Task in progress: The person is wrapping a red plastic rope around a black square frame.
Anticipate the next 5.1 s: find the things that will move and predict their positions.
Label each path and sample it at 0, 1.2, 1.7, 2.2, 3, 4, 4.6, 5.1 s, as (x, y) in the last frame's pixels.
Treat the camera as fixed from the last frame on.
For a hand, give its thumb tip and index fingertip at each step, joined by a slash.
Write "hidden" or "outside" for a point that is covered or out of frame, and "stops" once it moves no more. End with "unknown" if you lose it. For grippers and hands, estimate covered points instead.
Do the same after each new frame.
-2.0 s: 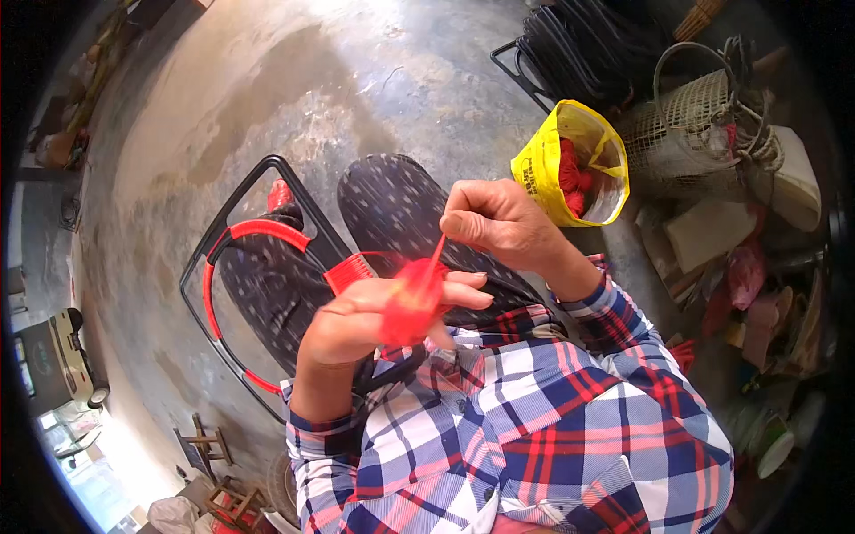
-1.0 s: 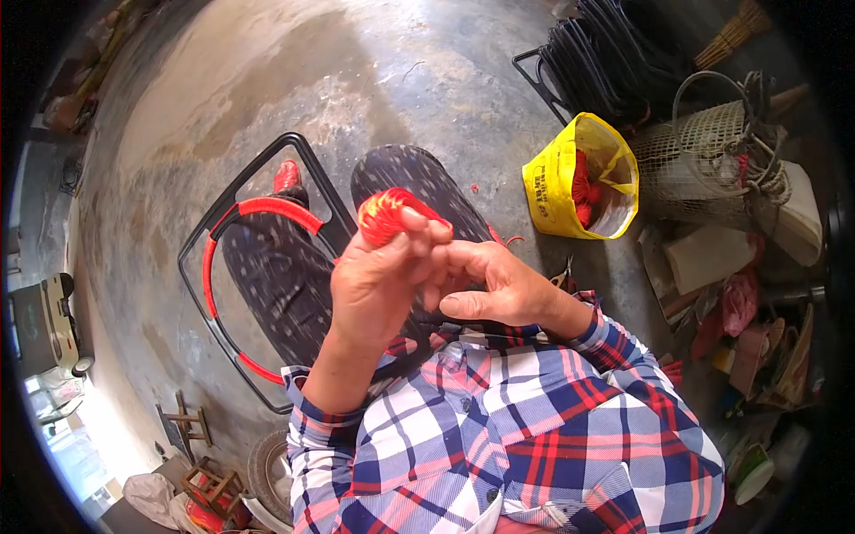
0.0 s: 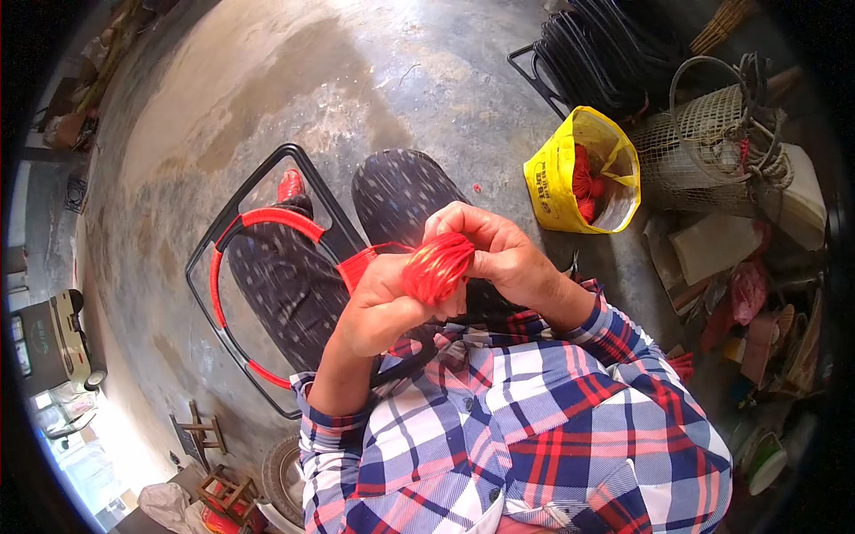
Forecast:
red plastic rope bundle: (437, 267) (450, 245) (469, 228) (434, 228) (437, 240) (405, 291) (398, 262) (287, 245)
small red rubber band: (477, 188) (477, 188) (477, 188) (477, 188) (477, 188) (477, 188) (480, 188) (319, 109)
left hand: (430, 310)/(449, 309) (443, 288)/(470, 250) (411, 242)/(403, 166) (469, 262)/(444, 145) (475, 254)/(478, 241) (454, 306)/(450, 281) (449, 270)/(444, 261) (315, 232)/(330, 215)
right hand: (450, 262)/(438, 240) (464, 245)/(458, 233) (484, 223)/(474, 205) (443, 223)/(432, 203) (435, 228)/(419, 205) (486, 222)/(491, 222) (475, 216)/(480, 218) (394, 119)/(398, 134)

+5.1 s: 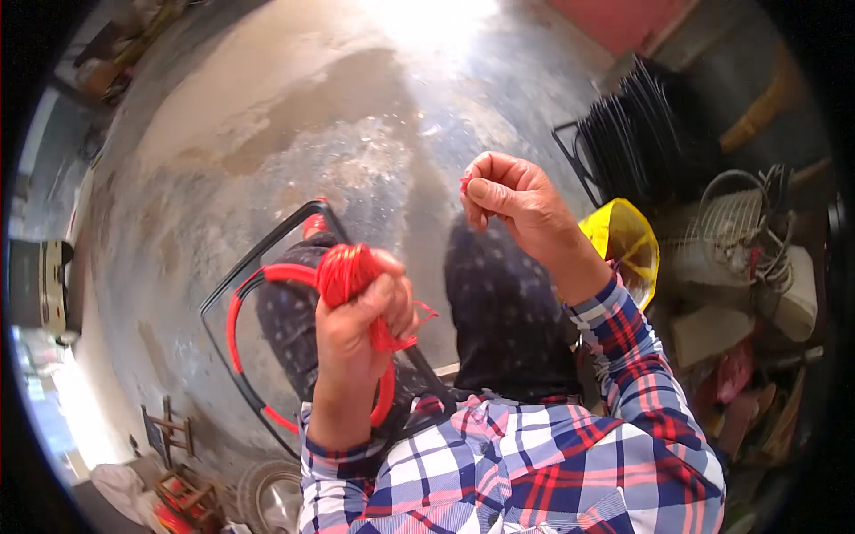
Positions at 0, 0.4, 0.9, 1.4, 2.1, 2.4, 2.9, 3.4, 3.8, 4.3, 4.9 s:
red plastic rope bundle: (351, 283) (323, 262) (333, 243) (316, 256) (315, 262) (317, 259) (340, 255) (307, 254) (314, 255) (403, 235) (368, 239)
small red rubber band: (465, 184) (331, 280) (342, 275) (332, 264) (324, 283) (320, 293) (335, 254) (332, 256) (300, 321) (355, 228) (335, 302)
left hand: (384, 277)/(398, 263) (351, 253)/(364, 236) (370, 228)/(373, 232) (339, 240)/(364, 225) (349, 245)/(355, 244) (351, 241)/(358, 243) (378, 243)/(381, 227) (338, 236)/(343, 233) (355, 238)/(358, 237) (400, 245)/(399, 231) (390, 230)/(383, 235)
right hand: (471, 182)/(468, 196) (374, 226)/(380, 226) (398, 220)/(398, 218) (388, 212)/(392, 226) (394, 216)/(391, 218) (385, 262)/(380, 251) (387, 232)/(389, 231) (461, 184)/(446, 196) (417, 295)/(388, 300) (428, 261)/(368, 203) (412, 257)/(430, 254)

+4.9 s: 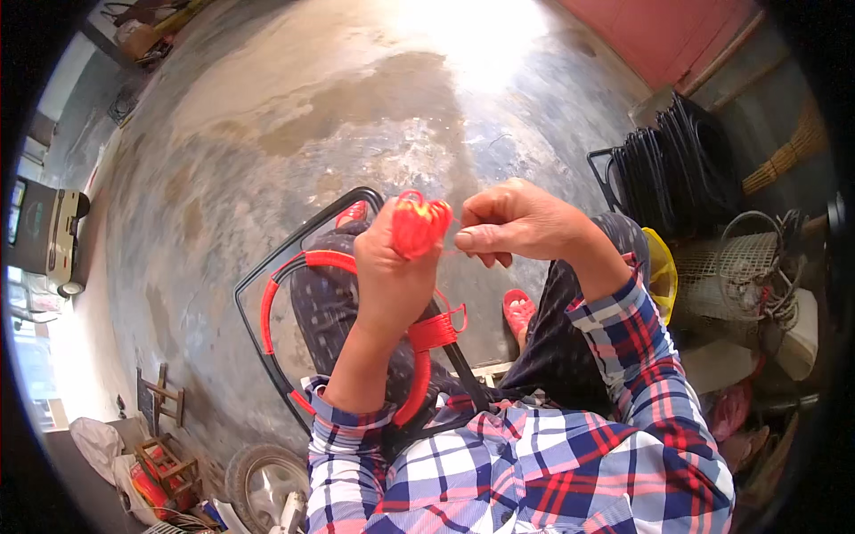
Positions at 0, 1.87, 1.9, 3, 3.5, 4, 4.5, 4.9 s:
red plastic rope bundle: (418, 226) (410, 227) (417, 227) (395, 232) (440, 247) (409, 230) (456, 251) (430, 240)
small red rubber band: (448, 248) (438, 204) (445, 204) (426, 218) (421, 221) (414, 225) stops
left hand: (441, 220)/(434, 224) (415, 231)/(417, 206) (423, 235)/(424, 210) (386, 227)/(407, 206) (446, 254)/(433, 252) (393, 218)/(410, 205) (438, 265)/(441, 254) (438, 246)/(425, 247)
right hand: (460, 249)/(475, 251) (450, 204)/(461, 217) (453, 200)/(463, 213) (446, 216)/(462, 227) (454, 242)/(462, 240) (442, 252)/(439, 246) (448, 212)/(467, 223) (449, 249)/(454, 239)

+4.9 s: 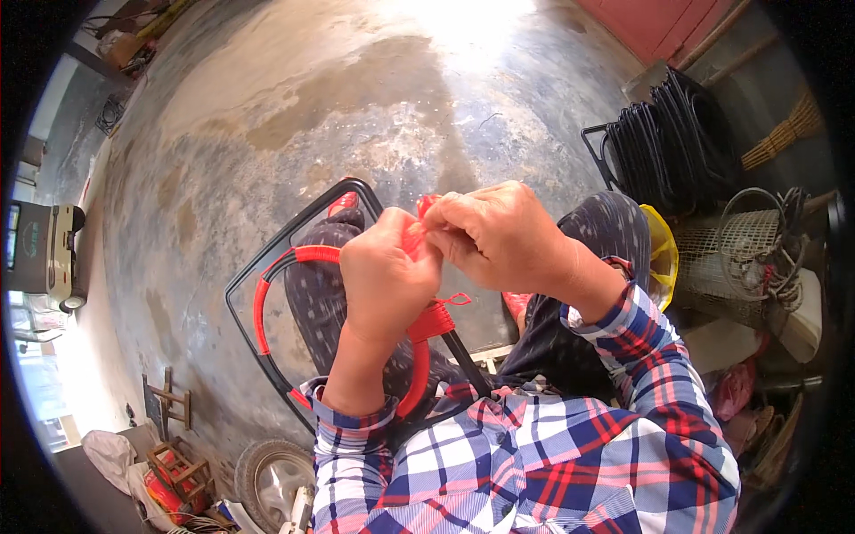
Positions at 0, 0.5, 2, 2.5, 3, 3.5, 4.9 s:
red plastic rope bundle: (419, 227) (397, 218) (400, 208) (414, 217) (398, 217) (410, 224) (410, 212)
left hand: (427, 233)/(414, 235) (383, 206)/(395, 203) (410, 213)/(401, 218) (416, 220)/(414, 213) (412, 222)/(397, 214) (424, 225)/(410, 216) (421, 224)/(404, 208)
right hand: (438, 236)/(443, 226) (427, 233)/(435, 228) (437, 236)/(432, 218) (431, 221)/(407, 194) (441, 195)/(421, 166) (439, 210)/(441, 199) (469, 154)/(452, 154)

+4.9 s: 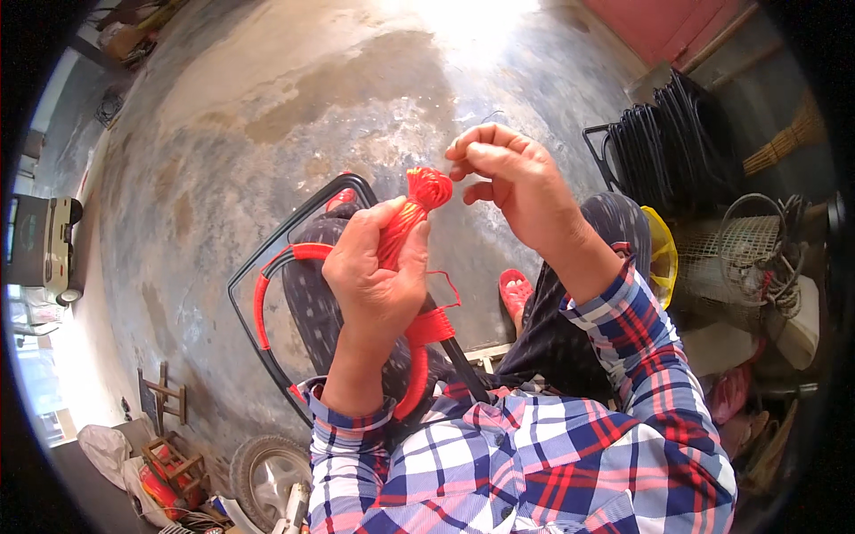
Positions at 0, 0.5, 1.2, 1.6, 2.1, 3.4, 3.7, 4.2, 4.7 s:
red plastic rope bundle: (412, 211) (439, 198) (419, 261) (455, 265) (515, 317) (500, 324) (513, 310) (502, 314) (521, 317)
black square frame with red-wrapped ring: (339, 326) (339, 326) (342, 324) (349, 321) (365, 312) stops
left hand: (422, 224)/(406, 207) (414, 222)/(394, 199) (342, 203)/(324, 191) (410, 303)/(419, 293) (435, 325)/(455, 321) (442, 327)/(444, 326) (438, 321)/(447, 320) (442, 316)/(448, 319) (440, 315)/(443, 324)
right hand: (474, 153)/(456, 152) (458, 169)/(420, 168) (404, 287)/(397, 277) (437, 281)/(436, 273) (497, 321)/(497, 321) (480, 325)/(482, 323) (490, 307)/(490, 303) (484, 313)/(486, 315) (507, 316)/(508, 316)

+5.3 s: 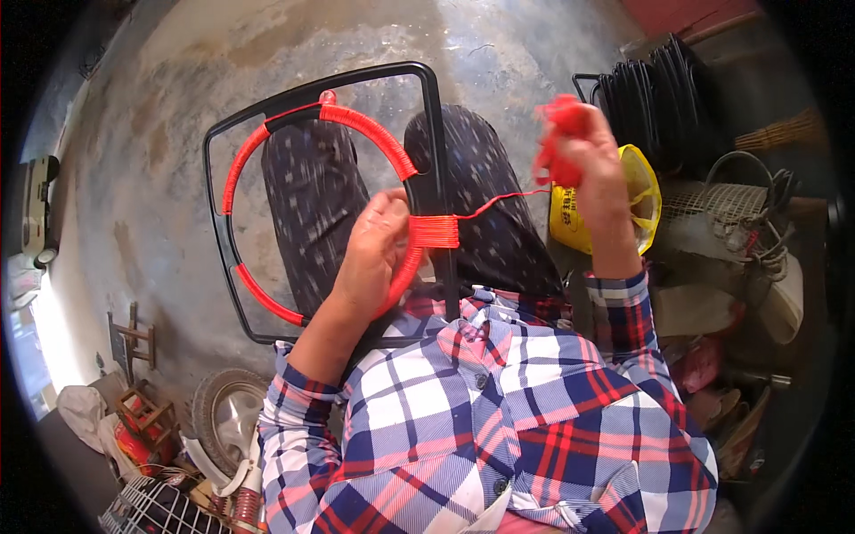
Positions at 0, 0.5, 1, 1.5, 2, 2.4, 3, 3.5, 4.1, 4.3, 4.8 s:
red plastic rope bundle: (561, 140) (386, 190) (455, 196) (498, 188) (506, 166) (499, 182) (493, 210) (533, 203) (547, 211) (531, 238) (661, 187)
left hand: (396, 201)/(414, 197) (415, 218)/(410, 184) (417, 222)/(422, 197) (405, 202)/(420, 190) (404, 206)/(419, 193) (408, 203)/(423, 186) (421, 223)/(420, 197) (421, 225)/(415, 219) (407, 214)/(413, 214) (406, 216)/(411, 216) (401, 212)/(414, 203)
right hand: (566, 141)/(556, 119) (472, 198)/(471, 163) (474, 209)/(469, 185) (539, 158)/(507, 154) (531, 169)/(517, 138) (538, 166)/(506, 149) (477, 219)/(474, 200) (517, 220)/(517, 195) (530, 237)/(531, 209) (520, 258)/(515, 223) (680, 164)/(675, 170)

